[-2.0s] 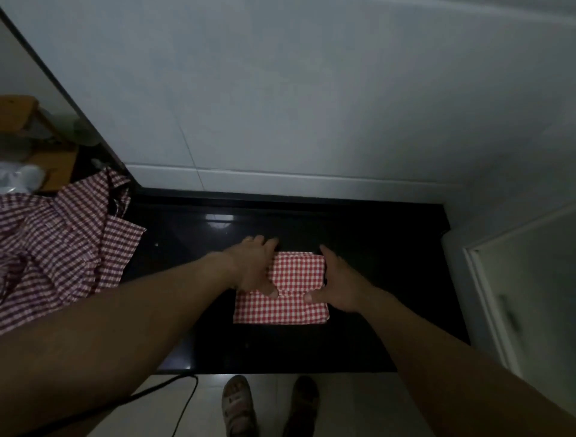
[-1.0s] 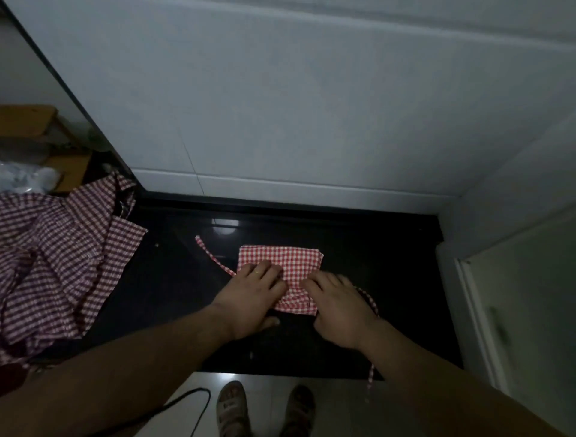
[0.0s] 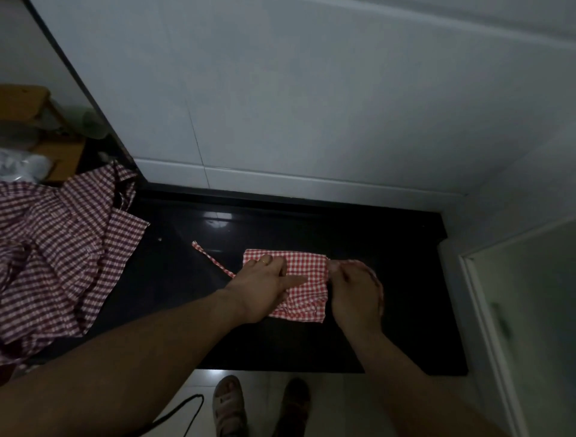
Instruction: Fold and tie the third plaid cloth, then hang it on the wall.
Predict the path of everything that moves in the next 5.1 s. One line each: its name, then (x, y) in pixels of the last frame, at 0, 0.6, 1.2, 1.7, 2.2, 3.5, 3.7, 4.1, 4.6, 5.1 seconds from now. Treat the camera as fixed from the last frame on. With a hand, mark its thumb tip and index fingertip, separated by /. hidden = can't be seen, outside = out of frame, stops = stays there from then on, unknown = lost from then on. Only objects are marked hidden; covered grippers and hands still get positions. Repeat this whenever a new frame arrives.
bright red gingham cloth: (290, 287) (276, 281) (269, 284) (272, 286) (272, 288) (276, 297) (273, 296) (273, 296) (277, 294) (280, 296)
left hand: (289, 293)/(306, 274) (232, 261)/(233, 274) (229, 275)/(223, 279) (255, 282)/(249, 285) (267, 278)/(255, 280) (265, 274)/(266, 278) (266, 266)/(268, 260) (264, 278)/(257, 281) (257, 278)/(240, 276) (278, 276)/(259, 288)
right hand: (339, 266)/(329, 271) (288, 266)/(287, 268) (272, 269)/(272, 275) (262, 268)/(263, 287) (268, 270)/(265, 280) (273, 274)/(270, 270) (275, 275)/(271, 273) (275, 274)/(271, 276) (302, 289)/(302, 291) (270, 266)/(266, 272)

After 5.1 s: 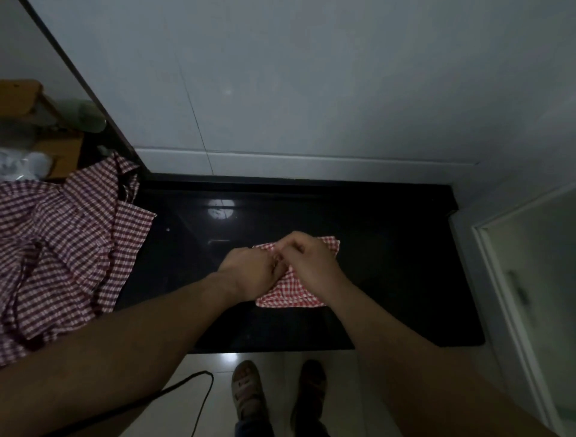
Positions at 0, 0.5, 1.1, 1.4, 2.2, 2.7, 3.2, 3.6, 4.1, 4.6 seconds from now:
bright red gingham cloth: (293, 278) (296, 272) (309, 268) (307, 270) (308, 271) (307, 271) (306, 272) (310, 268) (313, 268) (308, 259)
left hand: (290, 258)/(271, 271) (283, 255)/(271, 271) (278, 274)/(270, 273) (253, 221)/(268, 222) (272, 258)/(273, 263) (277, 265)/(277, 273) (275, 267)/(271, 273) (280, 268)/(282, 272) (282, 270)/(280, 276) (279, 264)/(273, 268)
right hand: (282, 248)/(278, 254) (280, 266)/(279, 273) (282, 272)/(278, 274) (279, 263)/(276, 263) (286, 262)/(284, 267) (285, 270)/(286, 264) (289, 265)/(284, 271) (277, 270)/(287, 281) (293, 265)/(291, 272) (291, 259)/(294, 271)

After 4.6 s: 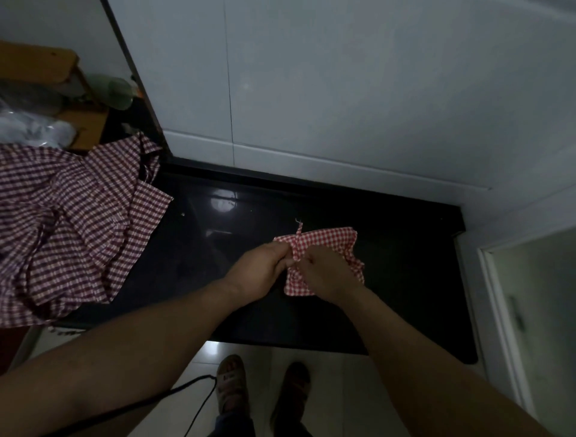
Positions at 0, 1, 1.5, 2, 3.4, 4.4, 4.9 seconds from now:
bright red gingham cloth: (320, 259) (316, 265) (325, 256) (325, 246) (451, 123) outside outside
left hand: (291, 261)/(285, 265) (301, 288)/(298, 283) (308, 272)/(314, 277) (327, 284)/(336, 270) outside unknown
right hand: (303, 258)/(306, 269) (310, 263)/(307, 275) (316, 289)/(318, 274) (328, 280)/(327, 277) outside unknown

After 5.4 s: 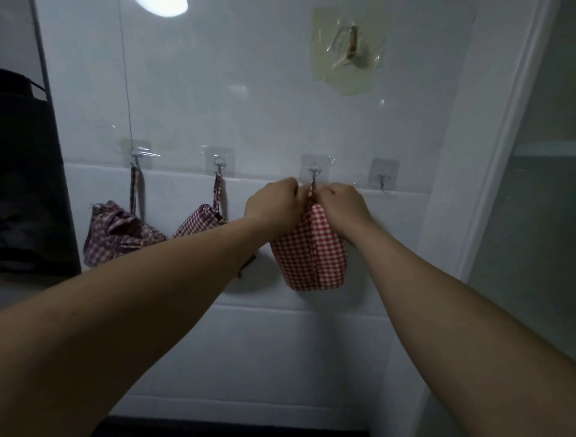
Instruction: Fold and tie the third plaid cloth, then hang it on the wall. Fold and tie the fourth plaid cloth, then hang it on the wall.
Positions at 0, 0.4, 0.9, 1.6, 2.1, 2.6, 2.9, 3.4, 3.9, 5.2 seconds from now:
left hand: (306, 185)/(297, 203) (306, 221)/(289, 214) (190, 330)/(189, 330) outside outside outside outside outside outside outside
right hand: (317, 185)/(316, 205) (314, 208)/(327, 220) (217, 334)/(226, 346) outside (41, 434)/outside outside outside outside outside outside

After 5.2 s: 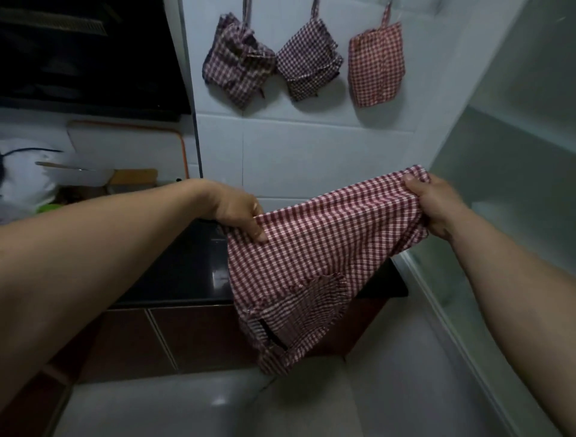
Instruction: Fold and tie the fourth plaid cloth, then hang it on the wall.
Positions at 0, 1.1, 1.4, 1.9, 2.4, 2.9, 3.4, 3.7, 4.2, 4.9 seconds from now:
maroon plaid apron with pocket: (311, 263) (332, 284) (364, 284) (332, 281) (316, 252) (315, 262) (340, 290) (343, 311) (320, 317) (340, 297)
left hand: (267, 241)/(264, 240) (279, 205)/(262, 204) (375, 184)/(367, 180) (293, 134)/(291, 149) (273, 135)/(279, 145) (260, 154)/(273, 160) (345, 210)/(341, 216) (366, 233)/(363, 239) (339, 231)/(340, 229) (332, 211)/(338, 217)
right hand: (403, 177)/(399, 174) (392, 180)/(386, 177) (359, 138)/(360, 144) (383, 191)/(385, 202) (380, 209)/(387, 212) (392, 220)/(382, 220) (356, 213)/(363, 215) (365, 206)/(350, 208) (341, 233)/(325, 232) (359, 210)/(358, 215)

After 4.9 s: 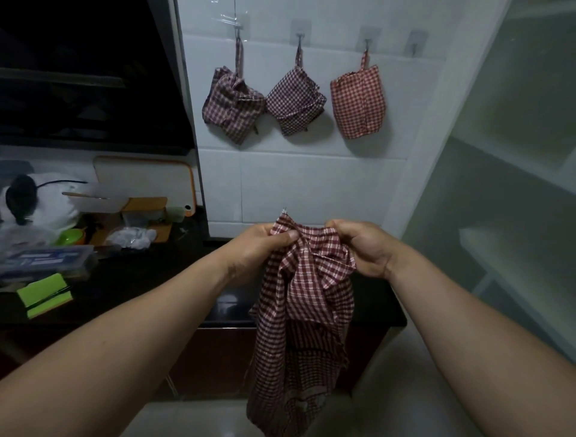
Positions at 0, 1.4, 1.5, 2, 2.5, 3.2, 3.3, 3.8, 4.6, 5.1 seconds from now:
maroon plaid apron with pocket: (301, 320) (253, 347) (254, 346) (276, 339) (265, 324) (273, 343) (273, 344) (277, 328) (285, 298) (280, 298)
left hand: (296, 237)/(303, 242) (212, 270)/(222, 276) (211, 271)/(223, 279) (223, 291)/(222, 292) (217, 273)/(204, 276) (225, 283)/(214, 283) (227, 283)/(214, 282) (224, 272)/(212, 278) (227, 238)/(228, 246) (237, 232)/(236, 246)
right hand: (322, 236)/(319, 240) (353, 317)/(349, 317) (353, 319)/(363, 322) (369, 293)/(380, 292) (349, 294)/(359, 295) (361, 293)/(363, 294) (363, 293)/(368, 295) (367, 274)/(366, 278) (362, 240)/(362, 246) (353, 242)/(355, 252)

